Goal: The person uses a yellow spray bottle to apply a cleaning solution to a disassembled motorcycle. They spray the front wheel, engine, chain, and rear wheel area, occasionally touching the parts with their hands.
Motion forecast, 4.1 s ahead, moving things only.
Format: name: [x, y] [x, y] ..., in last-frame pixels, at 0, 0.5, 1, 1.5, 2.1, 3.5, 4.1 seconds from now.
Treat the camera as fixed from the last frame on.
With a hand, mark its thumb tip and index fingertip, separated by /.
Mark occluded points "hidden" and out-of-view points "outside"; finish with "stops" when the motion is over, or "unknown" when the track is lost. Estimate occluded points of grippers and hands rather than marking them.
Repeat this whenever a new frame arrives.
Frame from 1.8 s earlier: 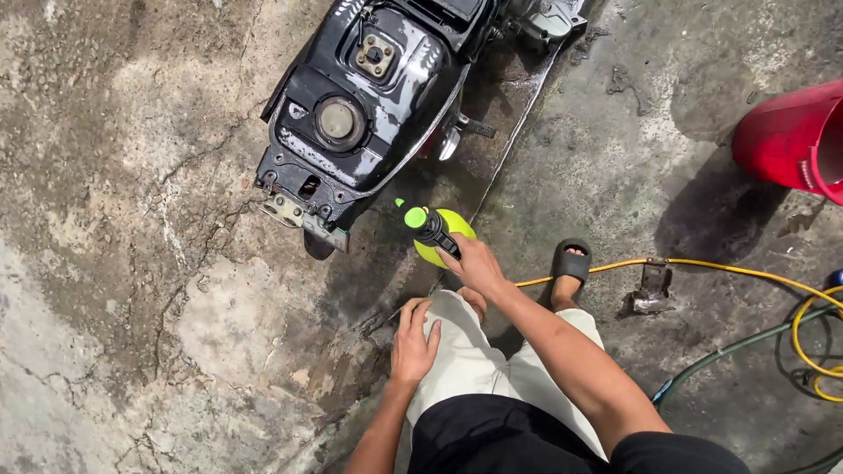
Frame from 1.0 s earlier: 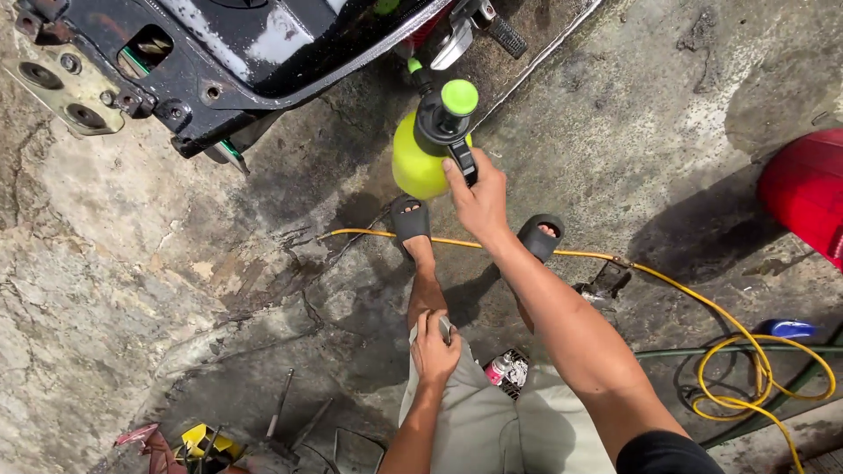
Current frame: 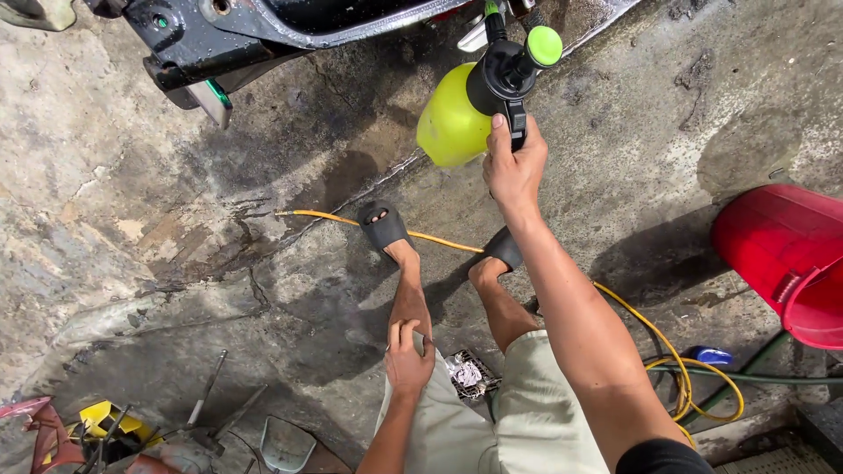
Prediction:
yellow pump spray bottle: [472, 105] [378, 117] [378, 120] [369, 103] [476, 109] [633, 27] [654, 37]
left hand: [426, 340]/[418, 323] [396, 330]/[389, 319] [386, 320]/[380, 312] [388, 317]/[380, 304] [395, 304]/[389, 293] [539, 213]/[531, 201] [672, 32]/[681, 2]
right hand: [496, 118]/[498, 133] [376, 122]/[386, 128] [360, 125]/[378, 133] [361, 124]/[374, 125] [485, 137]/[484, 142] [622, 65]/[633, 55] [608, 115]/[617, 96]

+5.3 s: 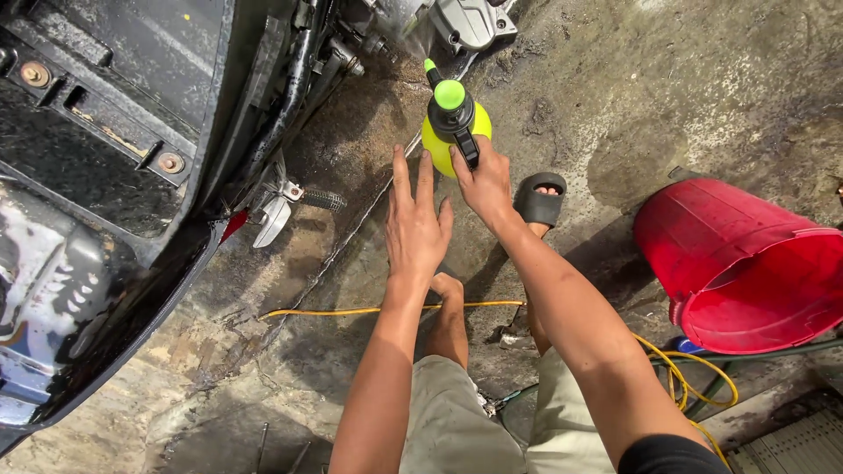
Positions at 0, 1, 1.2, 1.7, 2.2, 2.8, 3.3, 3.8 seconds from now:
yellow pump spray bottle: [454, 129] [460, 31] [448, 46] [460, 93] [517, 76] outside outside outside
left hand: [442, 199]/[424, 152] outside outside outside outside outside outside outside
right hand: [455, 146]/[463, 152] [456, 54]/[463, 52] [439, 85]/[449, 70] [440, 135]/[456, 130] [503, 103]/[519, 103] [568, 32]/[597, 22] outside outside

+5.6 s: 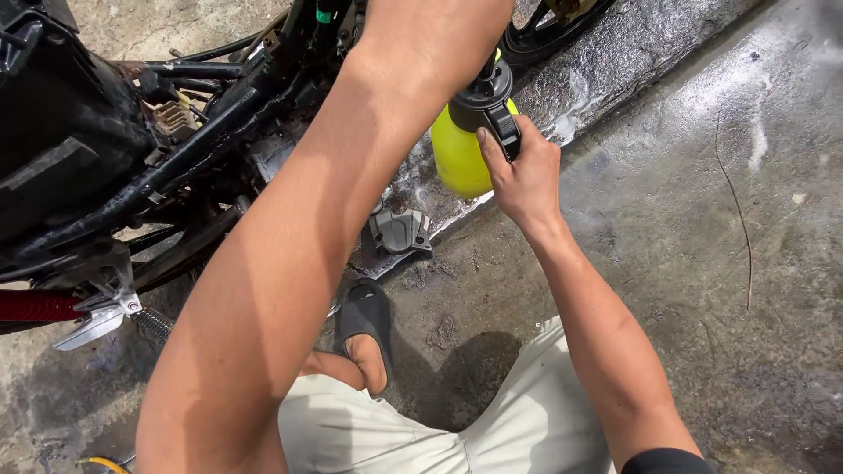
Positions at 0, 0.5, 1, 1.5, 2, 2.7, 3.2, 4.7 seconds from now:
yellow pump spray bottle: [474, 134] [470, 99] [457, 129] [481, 155] [464, 160] [489, 163] [590, 110] outside
right hand: [482, 133]/[493, 136] [474, 100]/[481, 98] [448, 139]/[456, 132] [473, 164]/[481, 159] [460, 176]/[468, 168] [491, 151]/[497, 154] [601, 84]/[605, 100] outside

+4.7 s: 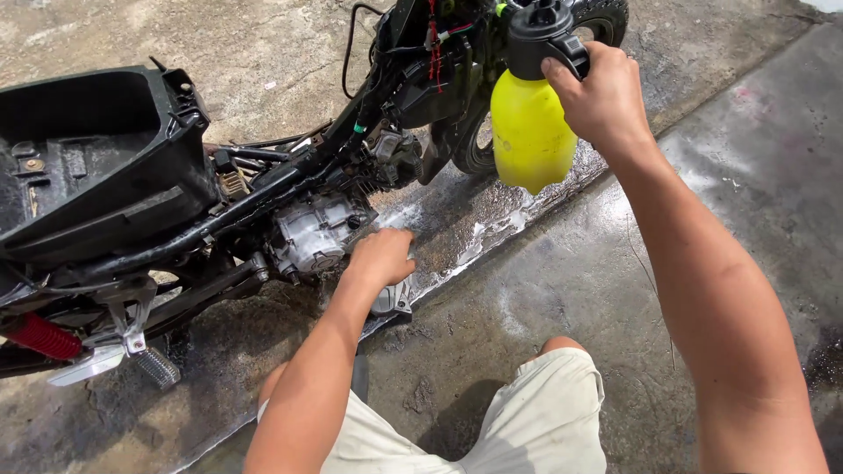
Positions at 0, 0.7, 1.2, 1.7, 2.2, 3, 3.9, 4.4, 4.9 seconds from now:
yellow pump spray bottle: [535, 112] [371, 258] [258, 314] [86, 373] [206, 327] [235, 319] [438, 363] [459, 364] [349, 357]
left hand: [410, 262]/[405, 249] [392, 315]/[383, 317] [258, 469]/[246, 441] outside outside [227, 451]/[230, 437] [191, 464]/[192, 450] [173, 464]/[172, 450] [287, 364]/[286, 347]
right hand: [548, 62]/[563, 79] [360, 239]/[377, 235] [236, 289]/[256, 284] [51, 333]/[87, 321] [198, 291]/[223, 290] [233, 299]/[254, 288] [424, 345]/[440, 342] [433, 339]/[447, 339] [346, 348]/[359, 349]

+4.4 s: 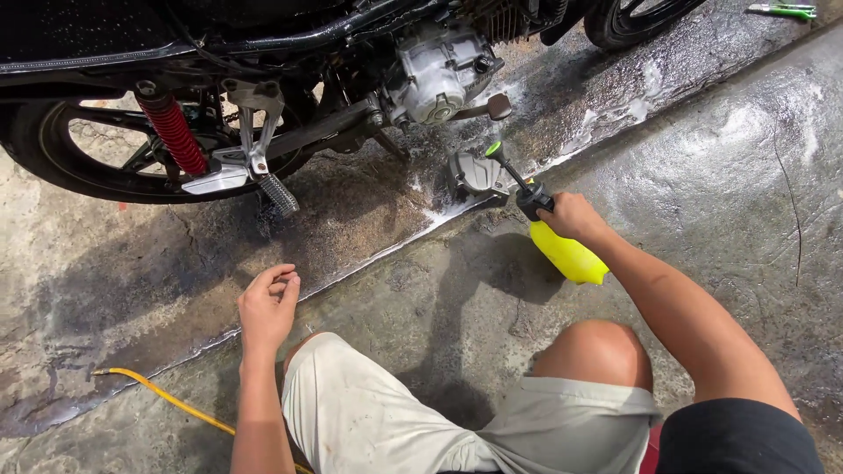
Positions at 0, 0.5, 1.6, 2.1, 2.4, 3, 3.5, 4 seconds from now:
yellow pump spray bottle: [561, 242] [458, 212] [414, 208] [374, 194] [374, 180] [372, 223] [394, 237] [394, 236]
left hand: [295, 281]/[293, 269] [405, 201]/[405, 185] [362, 164]/[360, 151] [331, 221]/[327, 208] [343, 224]/[339, 211] [354, 241]/[357, 229] [394, 218]/[376, 214] [389, 212]/[383, 219]
right hand: [536, 214]/[550, 217] [457, 201]/[468, 206] [416, 205]/[424, 211] [383, 190]/[391, 196] [389, 172]/[392, 183] [387, 221]/[393, 226] [389, 258]/[395, 253] [395, 260]/[401, 257]

